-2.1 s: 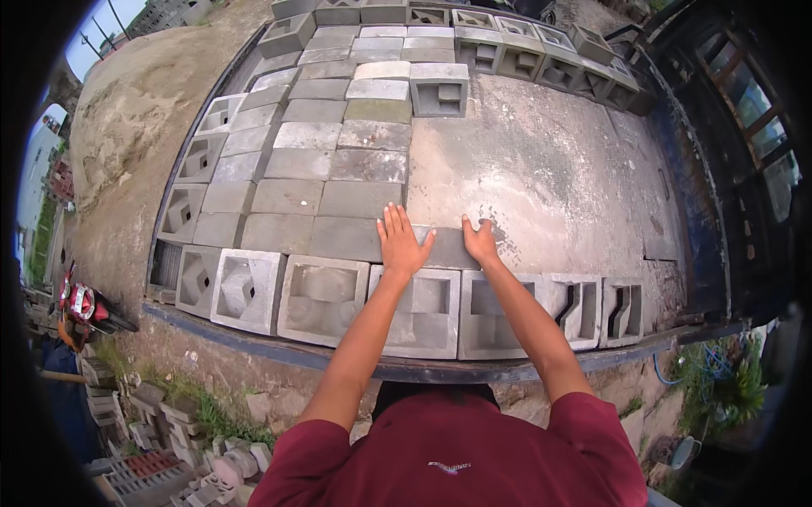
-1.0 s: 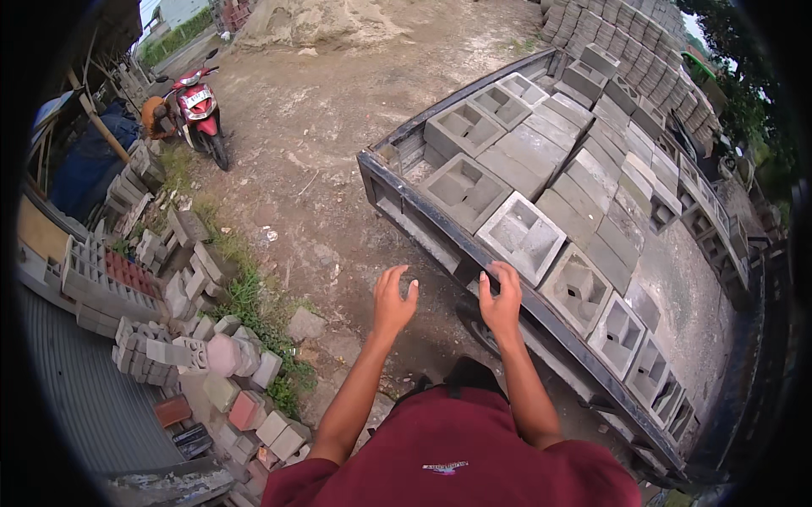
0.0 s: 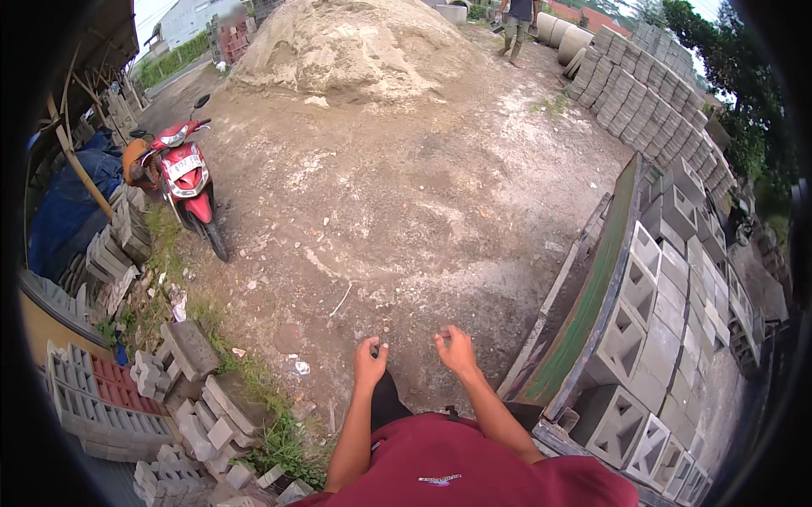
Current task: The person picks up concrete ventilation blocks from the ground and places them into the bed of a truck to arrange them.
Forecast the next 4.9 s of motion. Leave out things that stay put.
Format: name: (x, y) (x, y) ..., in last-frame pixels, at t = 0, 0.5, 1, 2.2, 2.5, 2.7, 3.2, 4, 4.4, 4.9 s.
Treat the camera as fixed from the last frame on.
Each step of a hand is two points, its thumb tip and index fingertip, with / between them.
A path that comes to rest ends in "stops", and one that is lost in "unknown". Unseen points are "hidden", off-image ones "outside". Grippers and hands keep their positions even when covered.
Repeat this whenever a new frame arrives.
left hand: (386, 347)/(377, 340) (349, 222)/(346, 223) (376, 128)/(374, 130) (460, 48)/(458, 49) (478, 42)/(476, 43) (488, 40)/(486, 41) (499, 34)/(497, 35) (501, 25)/(499, 27) (499, 21)/(498, 23) (497, 12)/(495, 14)
right hand: (438, 337)/(444, 330) (395, 224)/(400, 230) (404, 130)/(409, 132) (473, 54)/(477, 55) (493, 47)/(495, 47) (501, 44)/(503, 45) (511, 36)/(512, 38) (510, 31)/(511, 31) (505, 21)/(507, 23) (502, 14)/(503, 15)

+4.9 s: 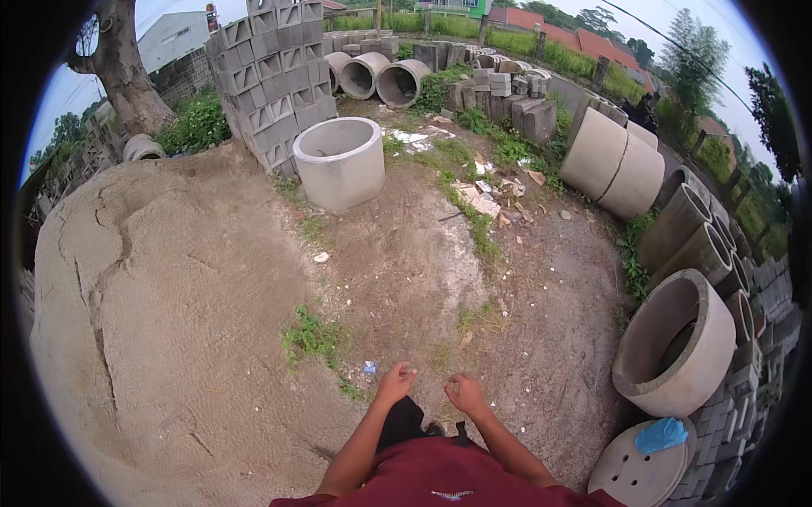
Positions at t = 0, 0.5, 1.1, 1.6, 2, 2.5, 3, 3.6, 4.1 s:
left hand: (415, 372)/(408, 366) (405, 228)/(399, 228) (409, 147)/(407, 152) (414, 117)/(412, 121) (395, 93)/(394, 96) (383, 84)/(382, 87) (361, 75)/(360, 78) (341, 76)/(341, 79) (322, 73)/(322, 75)
right hand: (445, 386)/(452, 381) (435, 241)/(440, 239) (426, 149)/(428, 150) (432, 122)/(435, 124) (411, 92)/(413, 92) (395, 79)/(395, 80) (375, 73)/(376, 73) (349, 70)/(349, 71) (327, 69)/(325, 70)

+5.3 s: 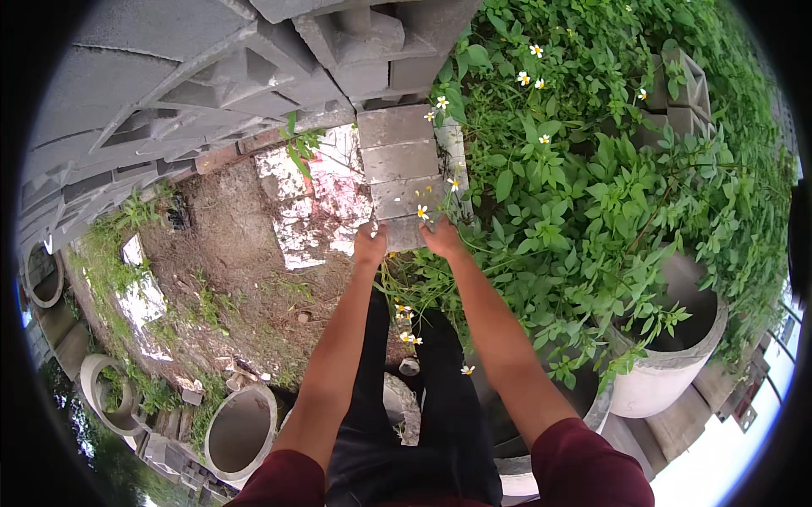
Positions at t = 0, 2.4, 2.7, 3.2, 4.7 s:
square concrete ventilation block with zigzag divider: (405, 232) (364, 402) (263, 446) (159, 471) (52, 335)
left hand: (384, 223)/(369, 224) (326, 476)/(304, 434) outside/(233, 482) outside/(177, 498) (54, 359)/(56, 356)
right hand: (415, 224)/(446, 217) (415, 482)/(408, 429) (265, 503)/(268, 453) (139, 487)/(140, 467) (46, 338)/(45, 330)

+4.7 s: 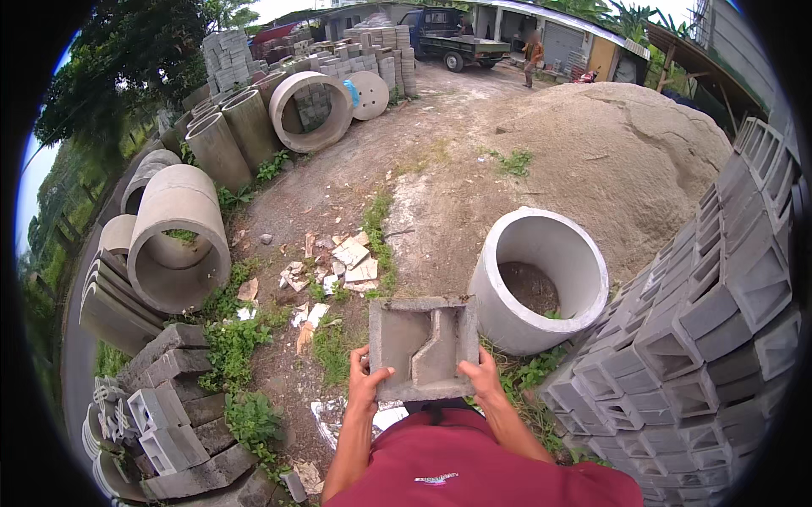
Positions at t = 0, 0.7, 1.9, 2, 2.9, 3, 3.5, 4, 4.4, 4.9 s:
square concrete ventilation block with zigzag divider: (425, 347) (436, 164) (470, 78) (469, 74) (471, 59) (471, 58) (473, 55) (483, 56) (489, 55) (500, 54)
left hand: (392, 370)/(372, 348) (413, 167)/(406, 163) (458, 77)/(453, 77) (458, 73)/(453, 74) (463, 57)/(459, 58) (464, 56)/(460, 57) (466, 53)/(464, 53) (476, 54)/(474, 54) (483, 52)/(481, 53) (494, 52)/(493, 52)
right hand: (459, 363)/(459, 346) (458, 175)/(461, 172) (480, 81)/(482, 82) (479, 78)/(480, 79) (479, 61)/(480, 63) (478, 60)/(480, 62) (479, 57)/(481, 60) (487, 58)/(490, 62) (494, 57)/(496, 61) (503, 56)/(505, 59)

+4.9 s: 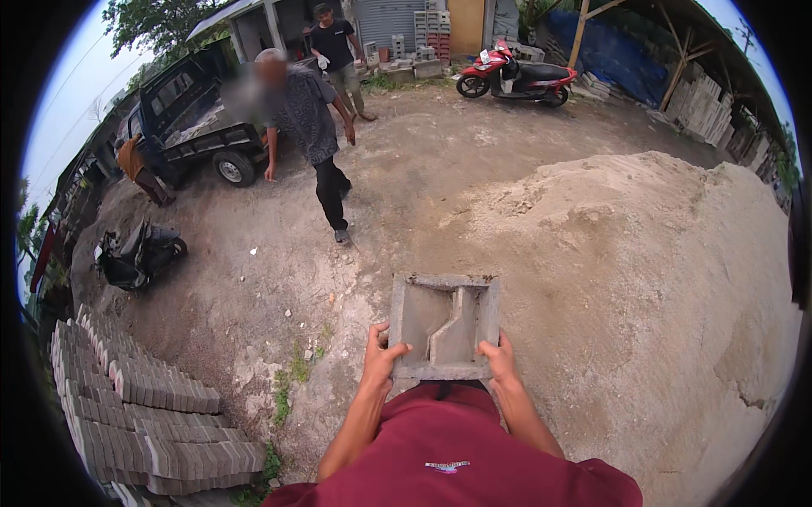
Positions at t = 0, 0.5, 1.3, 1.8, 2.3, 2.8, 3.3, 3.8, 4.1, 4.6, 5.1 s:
square concrete ventilation block with zigzag divider: (444, 326) (416, 199) (400, 102) (390, 78) (370, 65) (355, 55) (340, 49) (326, 46) (316, 46) (292, 54) (268, 62)
left hand: (408, 348)/(391, 325) (389, 208)/(379, 200) (384, 104)/(378, 104) (380, 81)/(373, 83) (363, 67)/(357, 68) (351, 57)/(344, 59) (336, 50)/(330, 52) (324, 46)/(318, 49) (315, 47)/(310, 50) (294, 53)/(288, 56) (272, 61)/(268, 64)
right hand: (478, 346)/(481, 329) (442, 210)/(446, 206) (416, 106)/(418, 107) (403, 78)/(404, 80) (382, 66)/(381, 67) (364, 54)/(363, 54) (348, 48)/(347, 48) (334, 45)/(332, 45) (323, 45)/(320, 46) (297, 52)/(294, 53) (271, 60)/(267, 63)

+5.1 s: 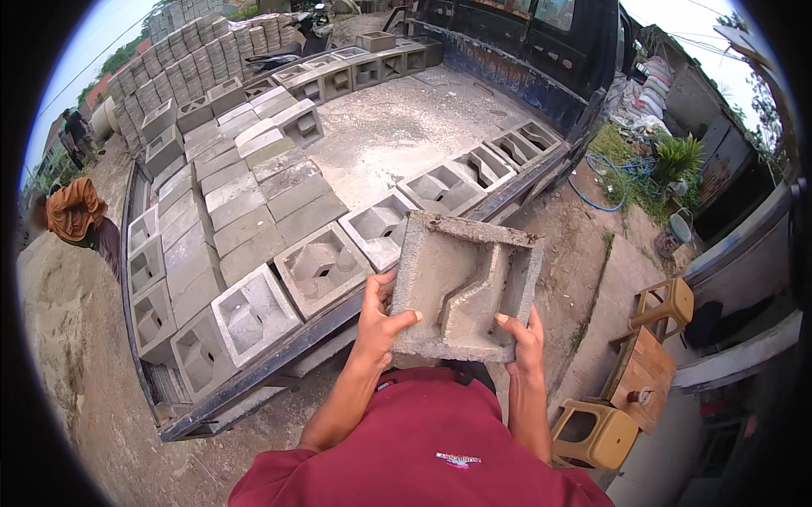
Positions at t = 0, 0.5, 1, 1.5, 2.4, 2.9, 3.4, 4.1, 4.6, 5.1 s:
square concrete ventilation block with zigzag divider: (464, 288) (438, 184) (378, 143) (359, 149) (507, 128) (534, 121) (527, 110) (531, 117) (537, 118) (538, 131)
left hand: (418, 317)/(399, 279) (414, 210)/(387, 200) (361, 158)/(347, 163) (341, 164)/(334, 168) (494, 131)/(481, 128) (531, 119)/(513, 116) (519, 108)/(506, 111) (517, 108)/(502, 104) (522, 109)/(509, 105) (520, 122)/(513, 120)
right hand: (500, 322)/(509, 294) (483, 199)/(476, 179) (415, 143)/(411, 140) (387, 146)/(385, 147) (531, 136)/(529, 131) (550, 128)/(549, 130) (541, 112)/(543, 113) (543, 117)/(542, 117) (549, 117)/(548, 117) (549, 130)/(548, 131)

